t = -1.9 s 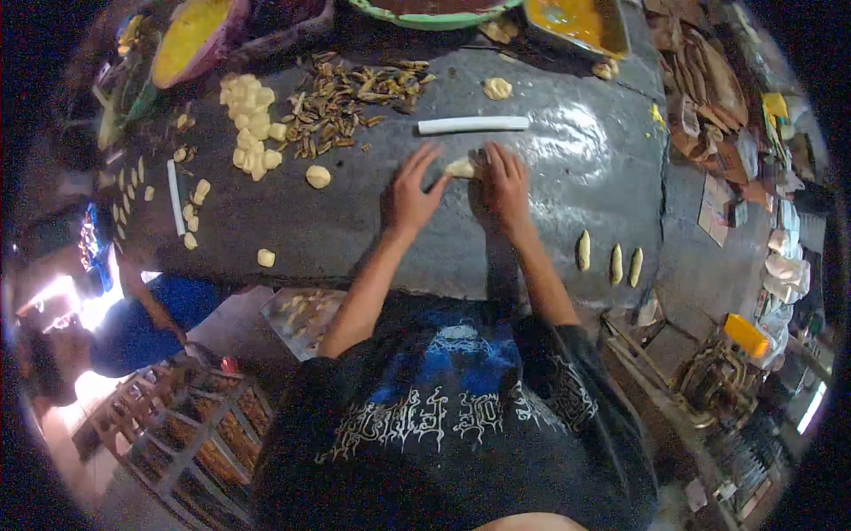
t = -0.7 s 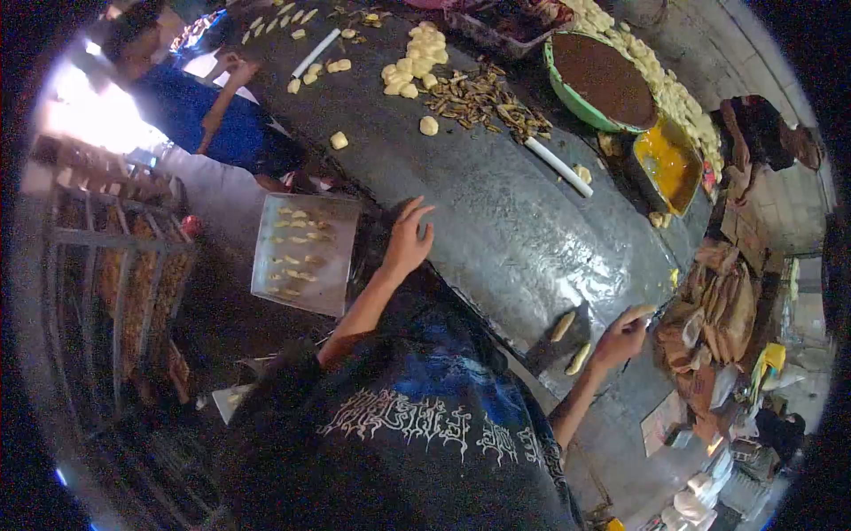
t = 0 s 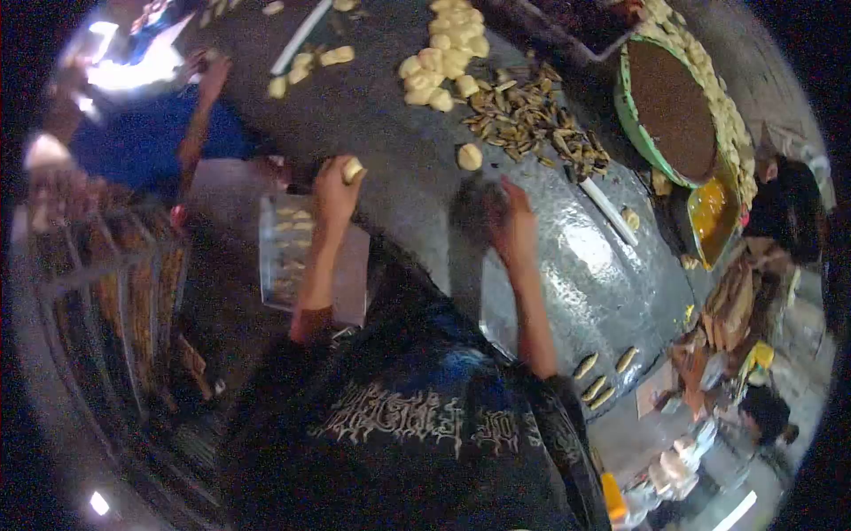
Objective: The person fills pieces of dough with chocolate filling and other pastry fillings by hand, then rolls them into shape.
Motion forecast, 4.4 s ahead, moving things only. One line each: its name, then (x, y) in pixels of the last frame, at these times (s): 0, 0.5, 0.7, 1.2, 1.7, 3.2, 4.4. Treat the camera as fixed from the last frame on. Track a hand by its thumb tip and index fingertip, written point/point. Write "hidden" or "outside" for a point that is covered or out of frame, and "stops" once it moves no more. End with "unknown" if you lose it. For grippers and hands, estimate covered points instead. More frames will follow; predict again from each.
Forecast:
pale dough piece: (468, 157) (536, 206) (558, 254) (593, 409) (677, 226) (624, 301) (544, 119)
pale dough piece: (352, 170) (455, 173) stops
left hand: (361, 173)/(350, 156) (470, 186)/(476, 149) (584, 283)/(605, 240) (613, 427)/(639, 412) (536, 253)/(541, 233) (590, 302)/(625, 293) (524, 102)/(548, 103)
right hand: (494, 203)/(506, 180) (537, 206)/(550, 197) (550, 260)/(550, 246) (628, 419)/(606, 391) (682, 228)/(671, 226) (598, 360)/(630, 330) (576, 124)/(582, 121)

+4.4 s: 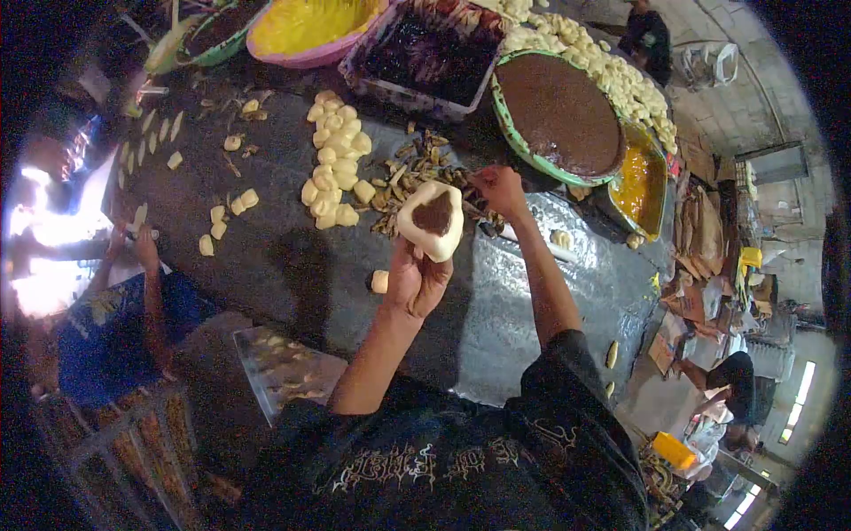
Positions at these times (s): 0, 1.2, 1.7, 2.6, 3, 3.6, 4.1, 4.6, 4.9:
white rolling pin: (529, 243) (529, 243) (529, 243) (529, 243) (529, 243) (504, 322) (503, 317) (519, 280) (531, 238)
pale dough piece: (431, 220) (654, 448) (554, 319) (509, 332) (508, 327) (508, 327) (508, 327) (508, 327) (509, 316)
left hand: (406, 216)/(427, 207) (628, 434)/(645, 397) (550, 322)/(551, 307) (504, 324)/(501, 312) (499, 305)/(494, 297) (492, 315)/(491, 290) (500, 314)/(502, 286) (521, 255)/(526, 230) (492, 336)/(499, 320)
right hand: (475, 180)/(480, 174) (648, 442)/(668, 443) (569, 322)/(573, 309) (516, 329)/(527, 326) (549, 287)/(561, 274) (522, 338)/(515, 317) (512, 325)/(526, 299) (544, 265)/(571, 245) (511, 340)/(513, 327)

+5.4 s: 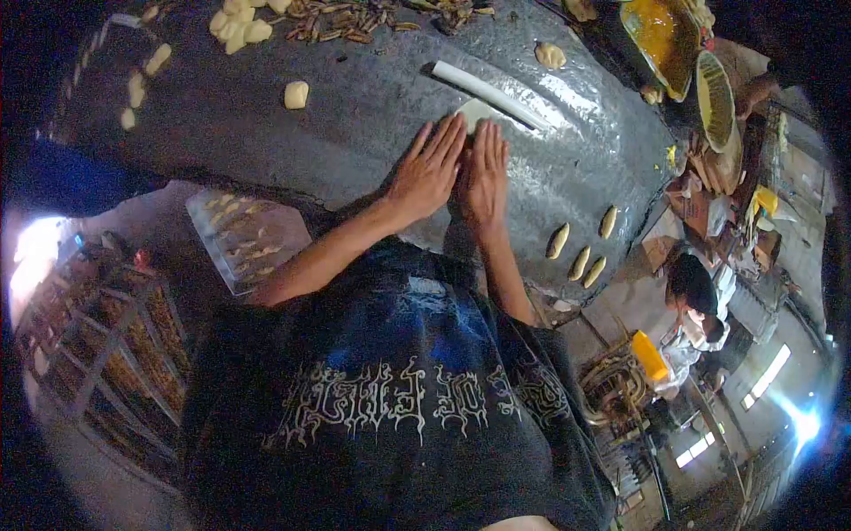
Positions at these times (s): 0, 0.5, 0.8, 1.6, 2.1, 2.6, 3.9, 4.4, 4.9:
pale dough piece: (472, 119) (476, 86) (503, 130) (588, 211) stops
pale dough piece: (296, 94) (296, 94) (296, 94) (285, 86) (388, 83) hidden (522, 123) stops
pale dough piece: (549, 56) (549, 56) (549, 56) (549, 56) (549, 56) (549, 56) (605, 59) (548, 160) (585, 314)
left hand: (457, 164)/(460, 123) (456, 96)/(453, 55) (398, 145)/(389, 113) (290, 93)/(278, 89) (362, 89)/(344, 49) (536, 249)/(518, 248) (316, 47)/(319, 41) (521, 142)/(519, 127) (611, 345)/(612, 335)
right hand: (466, 155)/(482, 124) (483, 120)/(506, 77) (510, 150)/(512, 155) (506, 176)/(523, 159) (390, 88)/(395, 65) (471, 240)/(466, 215) (605, 69)/(608, 63) (535, 181)/(547, 156) (623, 322)/(594, 285)

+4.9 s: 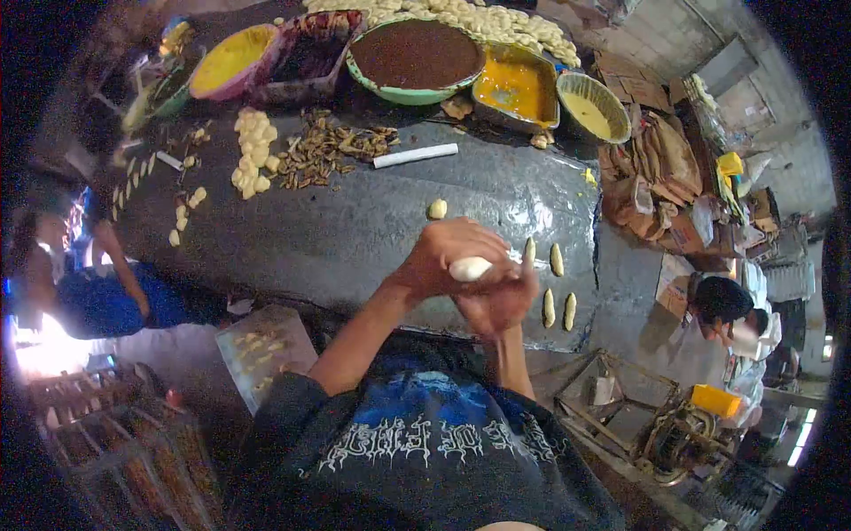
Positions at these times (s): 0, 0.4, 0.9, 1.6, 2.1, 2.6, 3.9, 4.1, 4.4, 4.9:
pale dough piece: (469, 268) (422, 80) (414, 58) (375, 193) (250, 207) (259, 150) (429, 247) (403, 219) (376, 226) (378, 242)
left hand: (504, 278)/(501, 271) (367, 163)/(352, 132) (312, 164)/(316, 156) (342, 199)/(360, 187) (241, 219)/(249, 199) (251, 165)/(262, 149) (364, 234)/(419, 180) (411, 219)/(412, 187) (381, 230)/(377, 221) (378, 247)/(376, 229)
right hand: (528, 272)/(477, 252) (428, 83)/(426, 97) (426, 44)/(422, 58) (389, 220)/(388, 211) (342, 187)/(336, 175) (346, 159)/(349, 152) (438, 229)/(451, 165) (441, 228)/(434, 202) (396, 235)/(400, 228) (400, 247)/(417, 239)

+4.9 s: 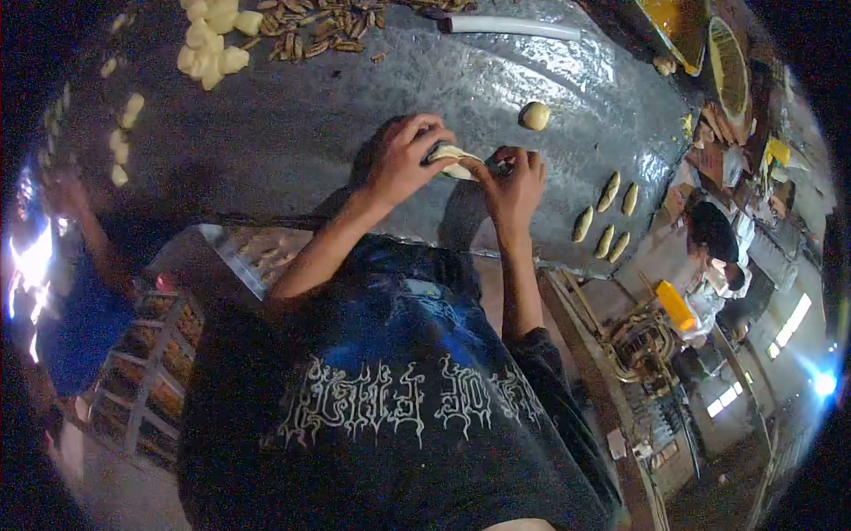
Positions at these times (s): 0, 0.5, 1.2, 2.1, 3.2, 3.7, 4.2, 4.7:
white rolling pin: (513, 27) (513, 27) (514, 26) (462, 156) (478, 34) stops
pale dough piece: (535, 115) (535, 123) hidden (616, 102) stops
pale dough piece: (455, 161) (456, 171) (456, 171) (456, 171) (459, 153) (469, 128) (471, 124) (479, 136)
left hand: (450, 162)/(450, 136) (428, 154)/(422, 141) (410, 149)/(409, 138) (448, 144)/(440, 102) (445, 164)/(440, 147) (461, 179)/(463, 139) (467, 146)/(455, 103) (406, 203)/(389, 182)
right hand: (479, 162)/(503, 154) (522, 137)/(522, 121) (545, 38)/(545, 12) (469, 161)/(490, 122) (477, 168)/(492, 144) (456, 178)/(470, 139) (476, 138)/(488, 102) (485, 137)/(496, 106)

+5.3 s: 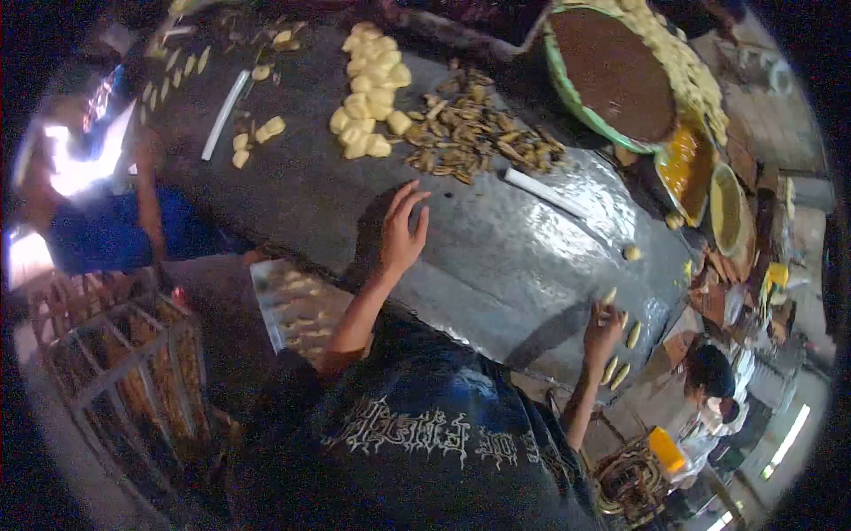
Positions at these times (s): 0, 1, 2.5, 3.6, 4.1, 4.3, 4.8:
pale dough piece: hidden (420, 288) (554, 350) (643, 134) (588, 272) (587, 301) (399, 272)
pale dough piece: hidden (319, 221) (337, 212) stops
pale dough piece: hidden (332, 224) (389, 233) (389, 233) (389, 233) (389, 233) hidden
left hand: (423, 209)/(422, 193) (315, 223)/(317, 219) (587, 366)/(578, 360) (536, 188)/(537, 173) (558, 257)/(572, 253) (547, 298)/(567, 286) (380, 293)/(382, 246)
right hand: (594, 308)/(611, 302) (447, 300)/(440, 291) (574, 339)/(549, 320) (678, 158)/(647, 131) (581, 311)/(587, 290) (582, 346)/(582, 322) (511, 228)/(510, 214)

